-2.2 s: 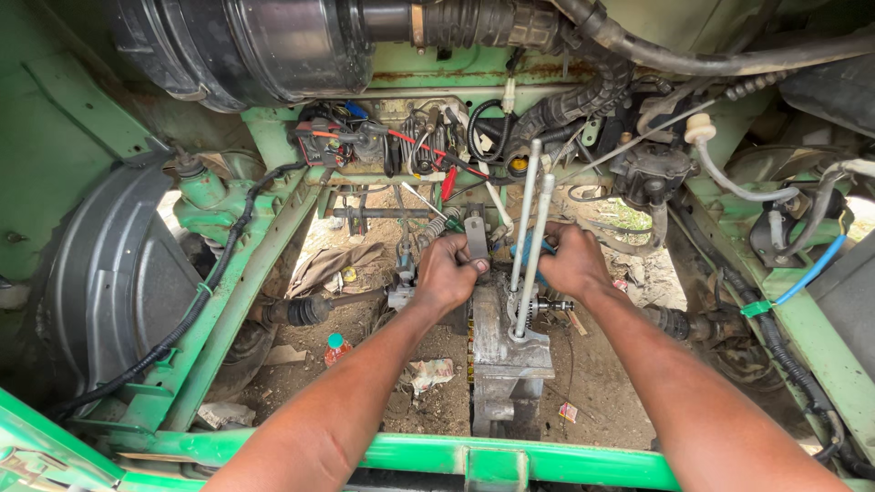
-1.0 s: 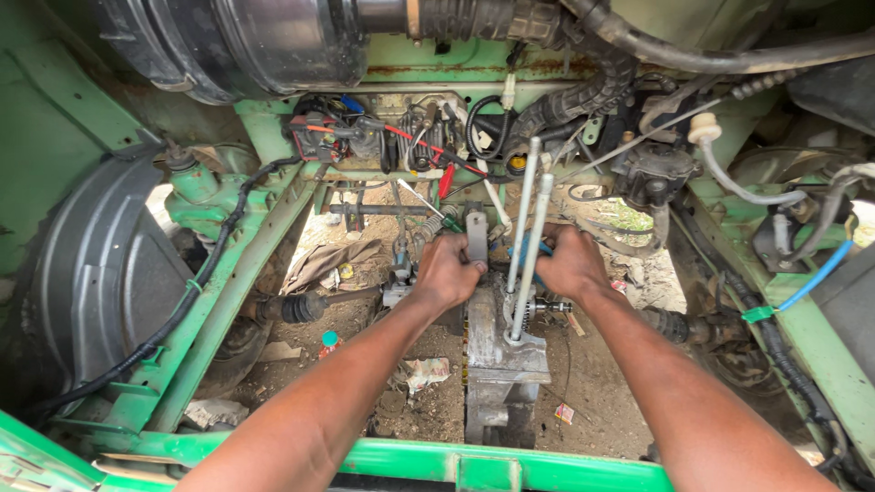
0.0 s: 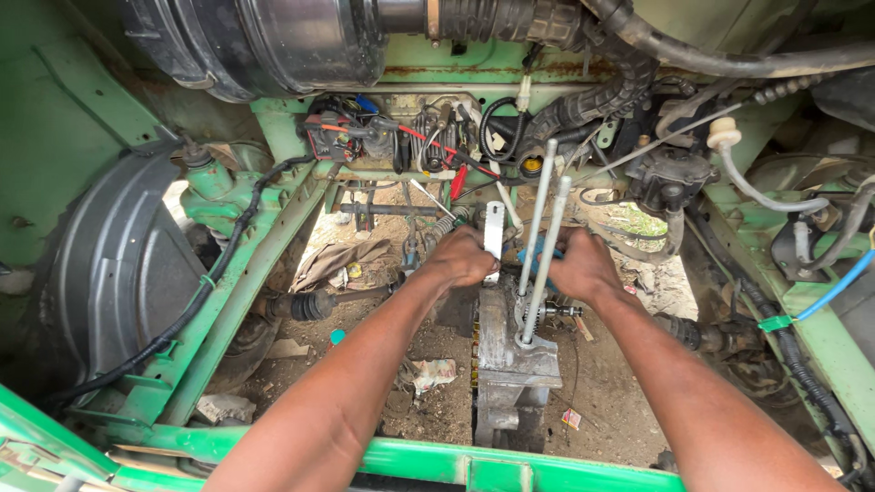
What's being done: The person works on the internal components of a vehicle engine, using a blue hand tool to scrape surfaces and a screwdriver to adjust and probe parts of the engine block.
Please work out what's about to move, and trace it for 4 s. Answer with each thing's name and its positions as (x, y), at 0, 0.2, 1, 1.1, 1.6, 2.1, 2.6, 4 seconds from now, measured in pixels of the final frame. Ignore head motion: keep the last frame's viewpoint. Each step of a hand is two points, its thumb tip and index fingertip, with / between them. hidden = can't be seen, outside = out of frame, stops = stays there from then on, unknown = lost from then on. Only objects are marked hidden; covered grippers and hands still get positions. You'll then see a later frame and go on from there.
flat metal scraper blade: (494, 235) (493, 231) (492, 232) (496, 238) (488, 247) (451, 235) (486, 238) (511, 243)
left hand: (477, 273)/(485, 253) (477, 272)/(483, 261) (471, 274)/(490, 256) (481, 273)/(497, 258) (489, 276)/(502, 257) (444, 281)/(454, 272) (463, 290)/(473, 281) (496, 282)/(518, 265)

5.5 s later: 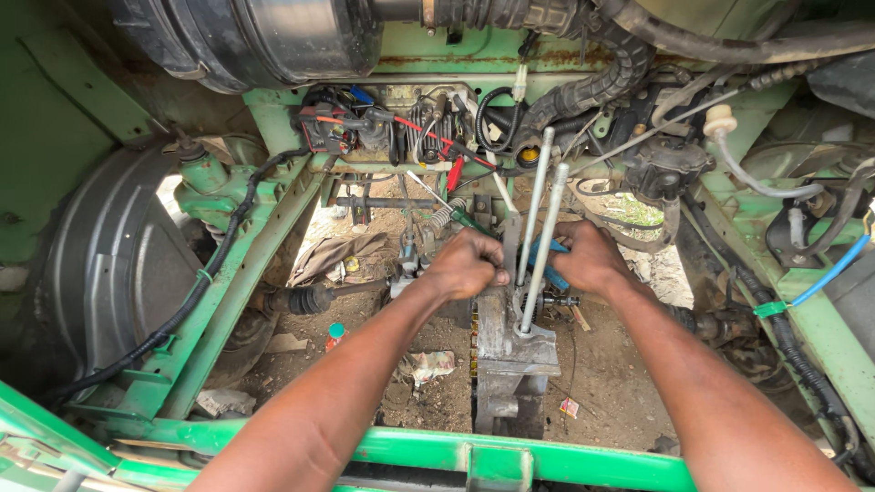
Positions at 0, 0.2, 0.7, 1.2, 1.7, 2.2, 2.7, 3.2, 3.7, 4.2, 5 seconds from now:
flat metal scraper blade: (511, 246) (527, 268) (488, 239) (481, 239) (496, 287) (497, 276) (496, 280) (479, 292) (493, 288) hidden hidden
left hand: (503, 280)/(505, 280) (511, 295)/(514, 294) (504, 261)/(499, 252) (484, 259)/(492, 252) (479, 274)/(481, 273) (503, 272)/(486, 267) (492, 260)/(484, 267) (481, 281)/(481, 293) (490, 274)/(482, 282) (473, 274)/(461, 276) (481, 294)/(474, 293)
right hand: (540, 259)/(553, 236) (548, 261)/(549, 232) (553, 247)/(551, 231) (547, 258)/(555, 234) (539, 257)/(556, 237) (561, 264)/(556, 236) (561, 268)/(555, 236) (555, 269)/(552, 245) (564, 273)/(554, 247) stops

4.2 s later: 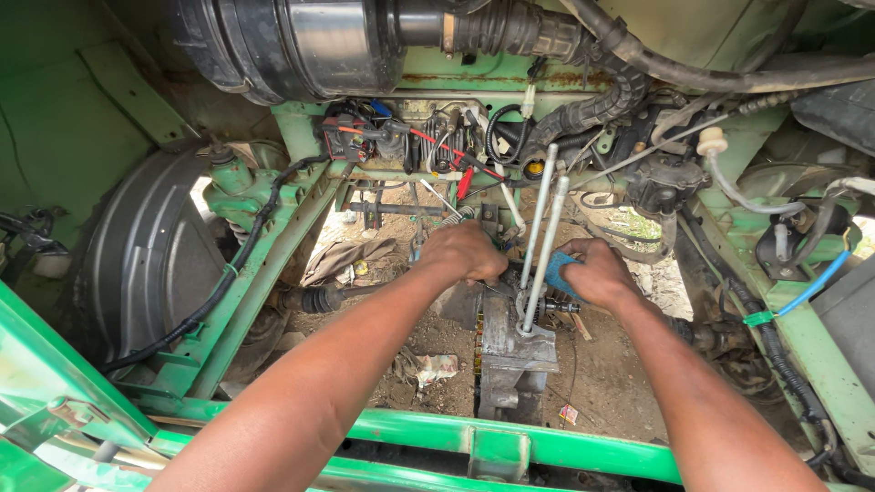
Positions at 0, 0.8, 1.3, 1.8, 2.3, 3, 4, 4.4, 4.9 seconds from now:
flat metal scraper blade: hidden hidden hidden (507, 285) (496, 302) (503, 317) (492, 331) (502, 344) (500, 343)
left hand: (482, 277)/(471, 278) (488, 296)/(482, 296) (502, 288)/(495, 259) (507, 301)/(487, 298) (509, 309)/(494, 310) (517, 321)/(495, 315) (501, 332)/(483, 326) (507, 345)/(489, 339) (495, 352)/(482, 346)

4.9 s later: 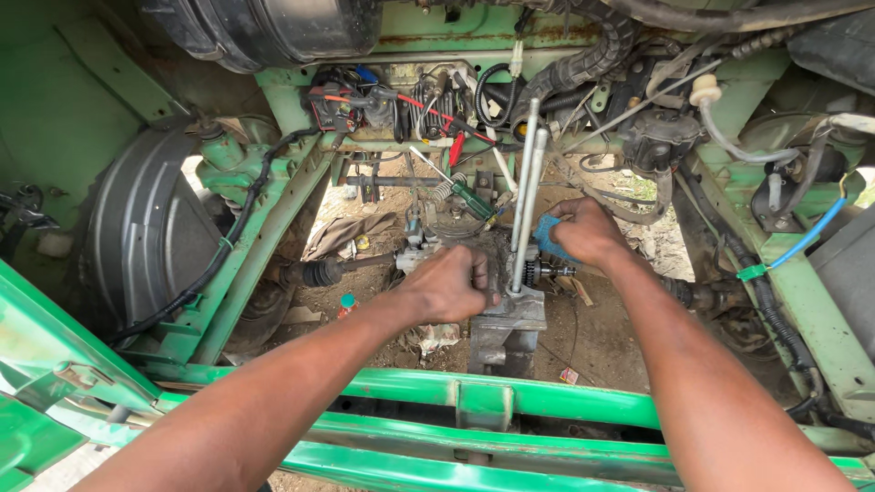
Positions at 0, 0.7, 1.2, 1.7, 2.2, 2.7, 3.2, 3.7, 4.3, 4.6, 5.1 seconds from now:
flat metal scraper blade: (485, 299) (493, 307) (486, 312) (478, 316) (468, 319) (467, 326) (469, 330) (471, 337) (483, 338) (485, 336) (458, 340)
blue scouring pad: (550, 236) (553, 238) (572, 250) (566, 255) (564, 254) (564, 258) (564, 268) (570, 277) stops
left hand: (481, 308)/(468, 302) (495, 308)/(471, 300) (488, 311)/(486, 299) (482, 317)/(475, 302) (485, 327)/(465, 316) (471, 330)/(459, 325) (483, 329)/(469, 312) (478, 338)/(464, 328) (485, 337)/(476, 309) (489, 337)/(480, 309) (463, 342)/(452, 316)
right hand: (553, 239)/(551, 217) (556, 240)/(556, 221) (563, 257)/(574, 239) (559, 262)/(571, 240) (557, 264)/(571, 237) (561, 266)/(573, 237) (557, 278)/(568, 251) (562, 287)/(571, 261) (558, 287)/(566, 259) stops

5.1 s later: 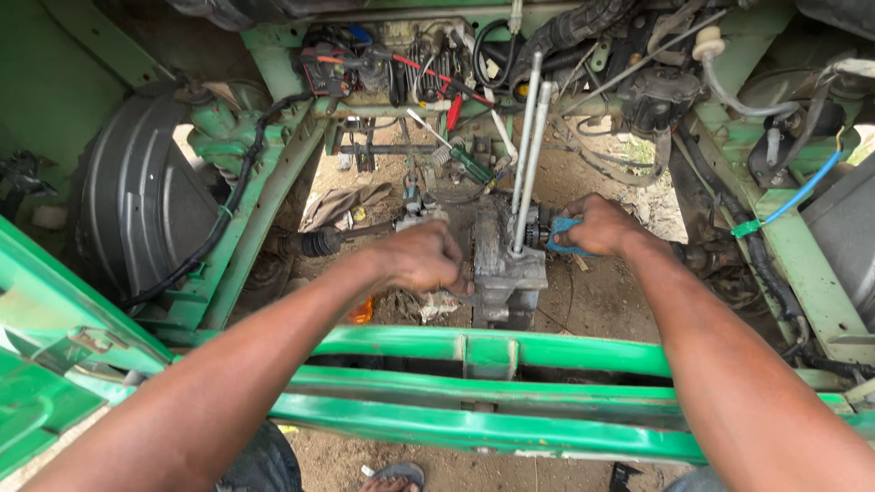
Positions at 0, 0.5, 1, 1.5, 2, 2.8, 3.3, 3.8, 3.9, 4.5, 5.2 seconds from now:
left hand: (466, 295)/(454, 272) (463, 295)/(441, 287) (464, 280)/(447, 273) (457, 277)/(452, 265) (458, 288)/(434, 287) (469, 280)/(436, 267) (461, 277)/(437, 288) (469, 278)/(432, 290) (467, 278)/(438, 289) (460, 275)/(433, 285) (462, 301)/(438, 305)

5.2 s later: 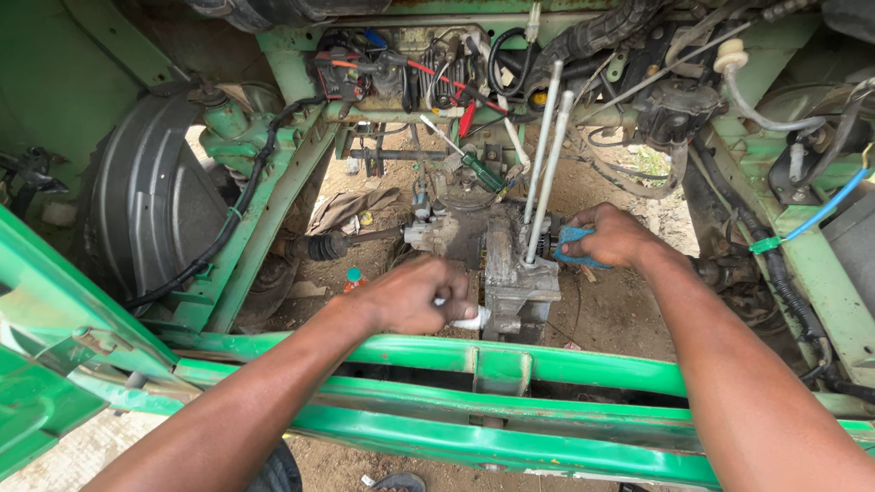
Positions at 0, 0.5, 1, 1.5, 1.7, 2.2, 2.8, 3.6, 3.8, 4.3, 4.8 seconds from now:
flat metal scraper blade: (465, 316) (466, 323) (470, 325) (472, 325) (476, 327) (474, 323) (479, 323) (486, 331) (480, 329) (489, 306) hidden
left hand: (475, 316)/(450, 319) (480, 322)/(452, 319) (471, 324)/(464, 322) (482, 319)/(466, 321) (492, 322)/(480, 326) (470, 321)/(473, 308) (460, 324)/(459, 309) (469, 330)/(473, 327) (474, 323)/(465, 320) (481, 303)/(469, 293) (463, 321)/(454, 313)

